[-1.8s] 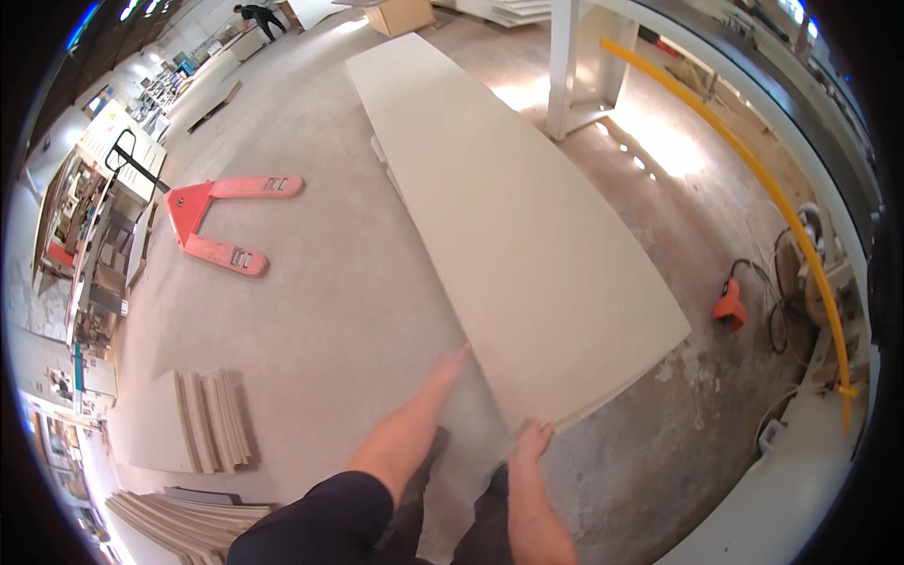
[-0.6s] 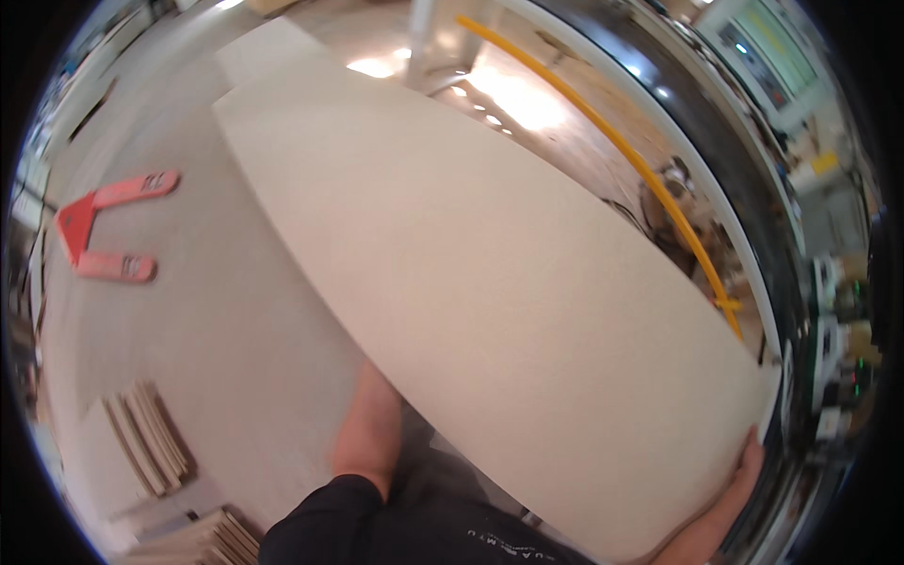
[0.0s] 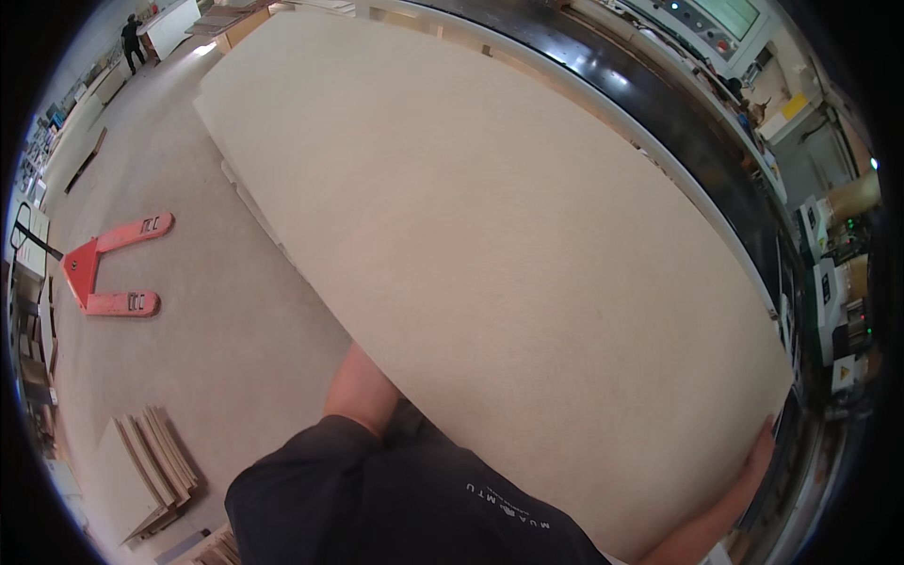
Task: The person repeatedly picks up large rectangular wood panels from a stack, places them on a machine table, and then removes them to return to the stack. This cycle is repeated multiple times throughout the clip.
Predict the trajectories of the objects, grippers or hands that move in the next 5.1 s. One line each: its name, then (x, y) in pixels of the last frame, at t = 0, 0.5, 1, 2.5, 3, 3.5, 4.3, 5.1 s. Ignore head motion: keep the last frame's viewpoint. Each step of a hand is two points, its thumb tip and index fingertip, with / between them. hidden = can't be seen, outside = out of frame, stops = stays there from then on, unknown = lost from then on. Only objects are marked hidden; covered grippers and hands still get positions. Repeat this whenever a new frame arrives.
large beige rectangular wood panel: (459, 240) (581, 204) (616, 192) (685, 150) (618, 93) (563, 63) (645, 98) (661, 115)
left hand: (400, 256)/(411, 244) (512, 213)/(508, 207) (546, 155)/(540, 155) (629, 110)/(623, 96) (666, 136)/(656, 119) (633, 115)/(634, 100) (618, 103)/(624, 90) (595, 63)/(589, 60)
right hand: (773, 417)/(761, 423) (772, 415)/(760, 423) (749, 341)/(749, 355) (767, 253)/(769, 247) (717, 156)/(717, 153) (643, 70)/(645, 78) (711, 167)/(716, 164) (730, 183)/(728, 183)

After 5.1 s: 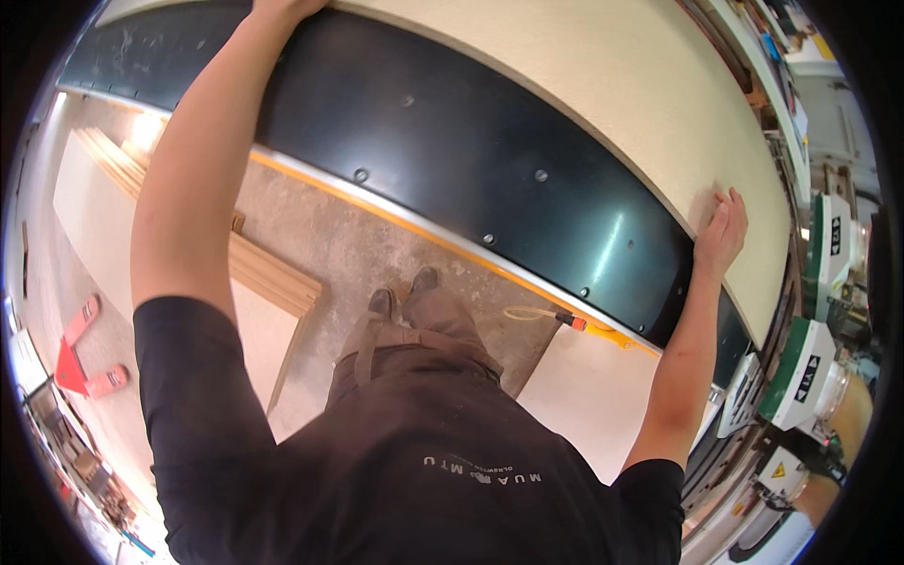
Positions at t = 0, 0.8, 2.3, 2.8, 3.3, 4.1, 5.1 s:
large beige rectangular wood panel: (565, 42) (542, 2) (652, 71) (710, 133) (710, 132) (791, 351) (791, 351)
right hand: (723, 204)/(719, 192) (722, 208)/(718, 197) (685, 277)/(680, 275) (671, 262)/(664, 269) (665, 263)/(662, 272) stops

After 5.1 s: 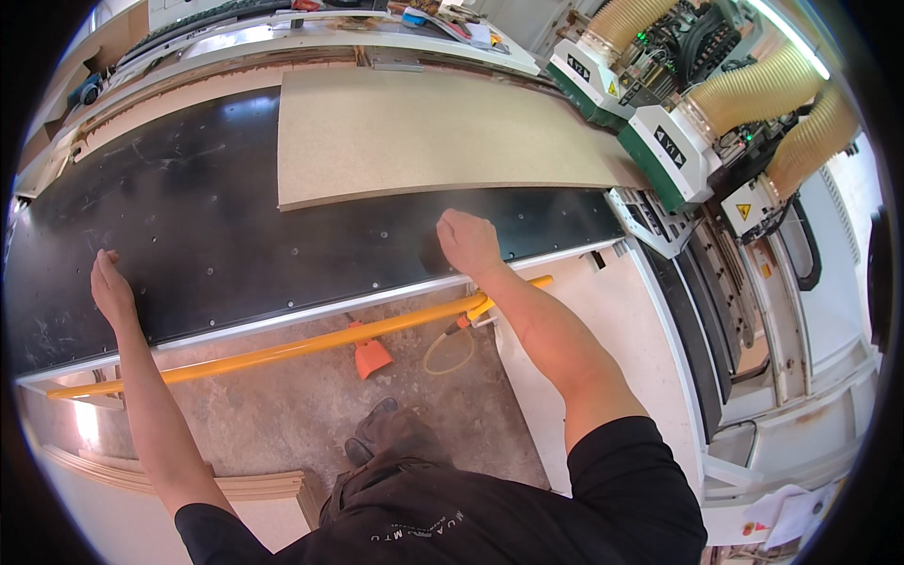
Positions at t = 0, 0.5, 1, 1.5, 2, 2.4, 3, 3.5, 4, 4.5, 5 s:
left hand: (100, 254)/(109, 253) (99, 255)/(109, 254) (100, 254)/(109, 255) (125, 258)/(130, 261) (124, 231)/(135, 241) (123, 230)/(137, 239) (123, 230)/(136, 239) (122, 229)/(135, 239) (124, 229)/(136, 237) (123, 230)/(136, 240) (117, 249)/(126, 255)
right hand: (441, 221)/(449, 227) (442, 220)/(447, 227) (441, 221)/(446, 227) (449, 222)/(452, 225) (462, 207)/(467, 214) (465, 204)/(467, 212) (465, 206)/(468, 211) (463, 205)/(468, 210) (463, 204)/(468, 210) (462, 205)/(466, 209) (449, 223)/(453, 227)

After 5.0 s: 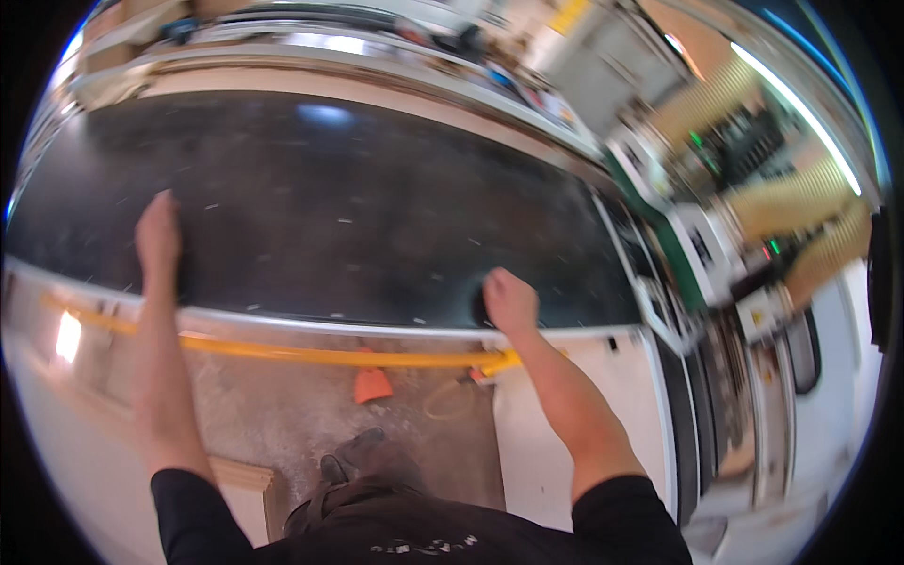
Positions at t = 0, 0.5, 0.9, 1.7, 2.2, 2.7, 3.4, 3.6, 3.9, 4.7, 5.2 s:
large beige rectangular wood panel: (597, 227) (597, 227) (597, 227) (597, 227) (597, 227) (597, 227) (597, 227) (597, 227) (597, 227) (528, 180) (506, 170)
left hand: (166, 197)/(171, 207) (150, 193)/(157, 206) (176, 203)/(176, 212) (185, 184)/(192, 198) (152, 191)/(160, 203) (154, 193)/(160, 209) (160, 197)/(167, 212) (164, 200)/(168, 209) (277, 173)/(282, 164) (358, 176)/(351, 166) (314, 169)/(303, 159)
right hand: (491, 279)/(493, 284) (486, 276)/(488, 283) (485, 280)/(484, 283) (496, 268)/(498, 268) (477, 285)/(482, 290) (477, 285)/(476, 271) (479, 287)/(480, 268) (478, 287)/(479, 268) (476, 287)/(478, 267) (562, 240)/(565, 230) (542, 232)/(544, 221)

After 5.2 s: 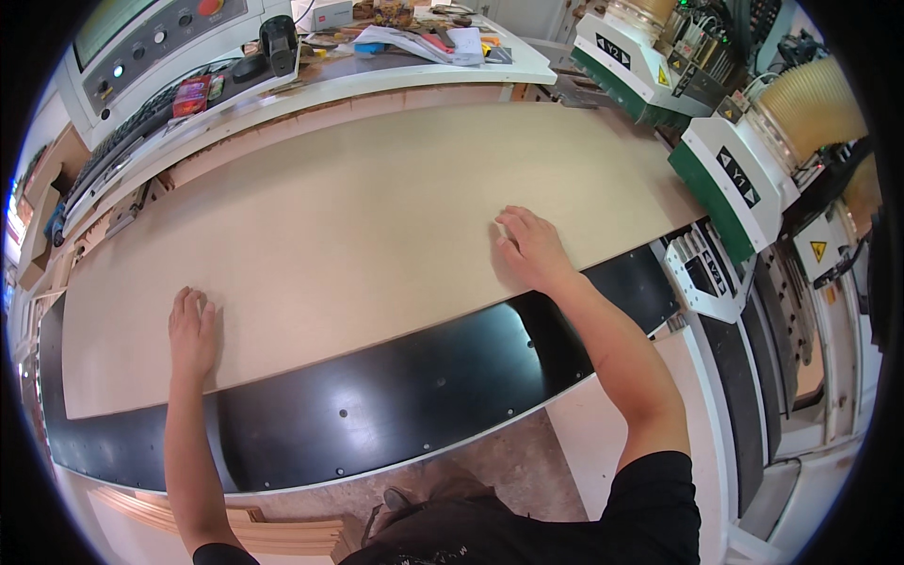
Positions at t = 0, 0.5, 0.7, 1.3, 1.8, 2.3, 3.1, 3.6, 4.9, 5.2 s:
large beige rectangular wood panel: (367, 237) (239, 307) (216, 313) (158, 352) (146, 506) outside hidden hidden hidden hidden
left hand: (206, 307)/(196, 295) (151, 329)/(139, 322) (125, 341)/(112, 336) (109, 375)/(104, 365) (125, 440)/(111, 433) (154, 525)/(147, 513) unknown
right hand: (504, 239)/(503, 220) (434, 263)/(433, 240) (357, 290)/(358, 263) (277, 326)/(283, 282) (314, 408)/(316, 351) (392, 492)/(333, 481) outside outside unknown

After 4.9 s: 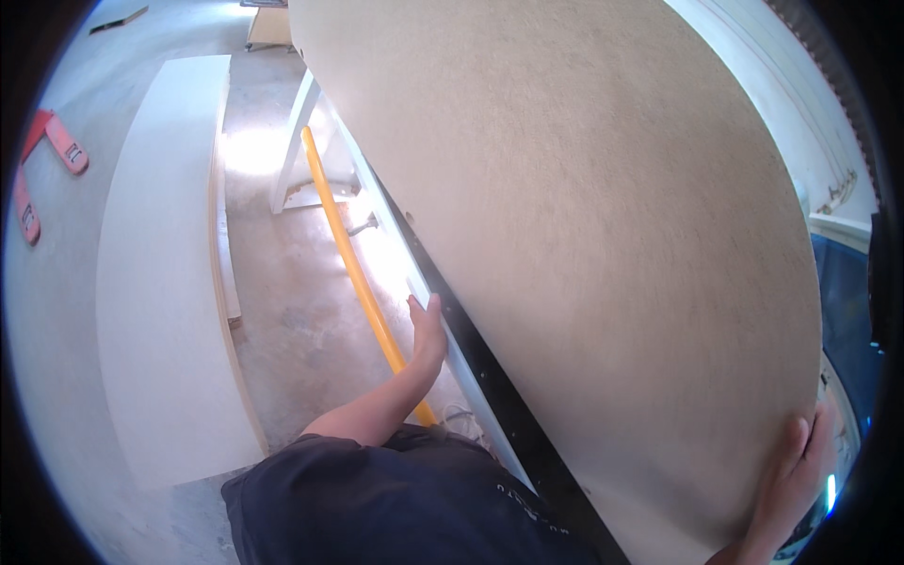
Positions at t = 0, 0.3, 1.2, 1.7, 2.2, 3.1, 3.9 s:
large beige rectangular wood panel: (586, 219) (566, 224) (266, 226) hidden hidden hidden hidden
left hand: (429, 296)/(412, 295) (406, 291)/(432, 278) (192, 445)/(228, 400) unknown
right hand: (802, 412)/(805, 412) (810, 448)/(814, 434) unknown

